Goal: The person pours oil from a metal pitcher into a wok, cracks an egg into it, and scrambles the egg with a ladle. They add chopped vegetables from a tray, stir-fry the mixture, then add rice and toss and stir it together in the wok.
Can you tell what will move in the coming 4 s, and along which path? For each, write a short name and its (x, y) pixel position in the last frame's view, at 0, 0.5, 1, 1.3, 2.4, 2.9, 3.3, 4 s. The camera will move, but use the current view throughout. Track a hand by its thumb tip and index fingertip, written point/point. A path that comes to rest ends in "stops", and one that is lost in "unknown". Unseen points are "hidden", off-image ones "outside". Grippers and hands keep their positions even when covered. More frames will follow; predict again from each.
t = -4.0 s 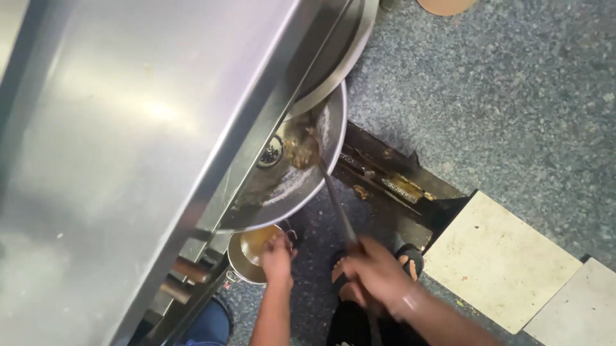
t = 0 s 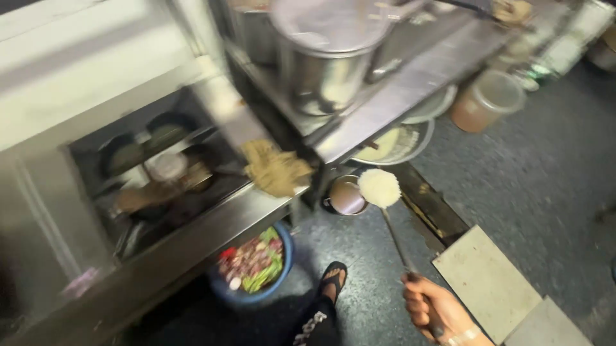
long-handled metal ladle: (391, 229) (223, 311) outside outside outside outside outside outside
portion of white rice: (379, 187) (112, 290) outside outside outside outside outside outside
right hand: (411, 285)/(408, 283) outside outside outside outside outside outside outside

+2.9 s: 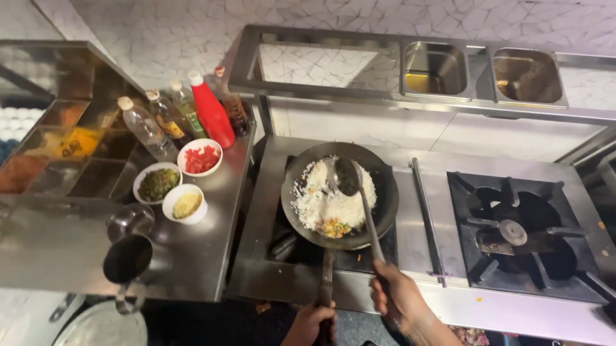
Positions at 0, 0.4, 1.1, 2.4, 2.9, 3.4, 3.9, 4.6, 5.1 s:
long-handled metal ladle: (366, 211) (355, 228) (429, 259) (378, 255) (381, 281) (369, 239) (359, 225) (358, 216) (369, 231)
black wok with long handle: (339, 196) (335, 197) (330, 223) (341, 224) (337, 235) (335, 197) stops
portion of white rice: (331, 200) (325, 199) (321, 253) (343, 229) (331, 253) (320, 211) (313, 194) (312, 195) (320, 199)
left hand: (330, 309)/(334, 307) (323, 301)/(322, 301) outside (328, 344)/outside (327, 345)/outside (324, 301)/(321, 299) (325, 302)/(324, 299) (321, 299)/(322, 296) (326, 299)/(323, 306)
right hand: (379, 265)/(374, 273) (360, 310)/(368, 309) outside (434, 317)/(442, 303) (438, 336)/(443, 326) (384, 299)/(378, 300) (368, 270)/(363, 276) (360, 263)/(357, 268) (378, 283)/(373, 288)

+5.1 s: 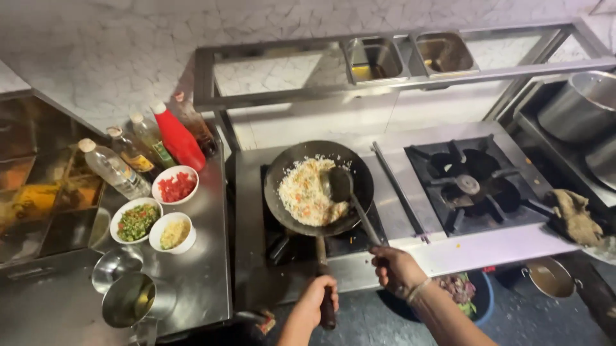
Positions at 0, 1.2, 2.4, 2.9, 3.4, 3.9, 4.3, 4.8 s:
long-handled metal ladle: (359, 211) (394, 200) (330, 211) (337, 210) (346, 197) (336, 218) (347, 210) (364, 202)
portion of white rice: (310, 192) (315, 199) (312, 191) (317, 188) (313, 196) (318, 189) (323, 192) (313, 193)
left hand: (336, 286)/(335, 293) (347, 316)/(341, 313) (326, 286)/(325, 286) (301, 286)/(301, 285) (347, 286)/(344, 283) (338, 286)/(335, 283) (320, 289)/(319, 289) (346, 284)/(345, 284)
right hand: (379, 254)/(376, 260) (414, 279)/(421, 265) (356, 265)/(360, 261) (396, 240)/(387, 221) (359, 244)/(360, 250) (388, 260)/(393, 257) (407, 229)/(403, 213) (374, 261)/(363, 266)

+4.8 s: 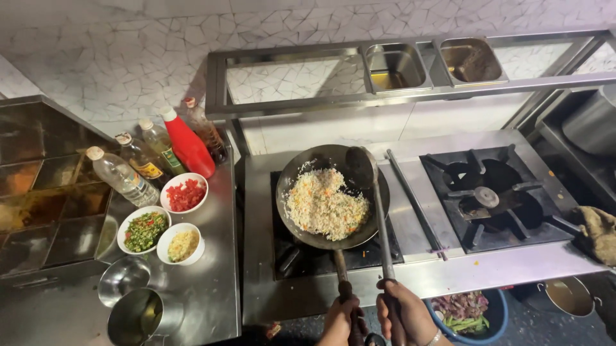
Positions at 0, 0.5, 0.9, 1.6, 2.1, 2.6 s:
long-handled metal ladle: (379, 216) (362, 238) (359, 233) (367, 215) (366, 244) (434, 186)
black wok with long handle: (332, 198) (332, 198) (331, 198) (332, 197) (334, 198) (339, 184)
portion of white rice: (325, 204) (319, 203) (320, 202) (325, 202) (325, 205) (338, 210)
left hand: (356, 299)/(355, 298) (348, 308)/(347, 304) (347, 308)/(345, 304) (324, 316)/(337, 317) (353, 289)/(351, 293) (350, 287)/(349, 302)
right hand: (389, 280)/(376, 284) (390, 275)/(382, 293) (382, 268)/(368, 273) (366, 272)/(364, 269) (407, 298)/(411, 292) (430, 305)/(435, 298)

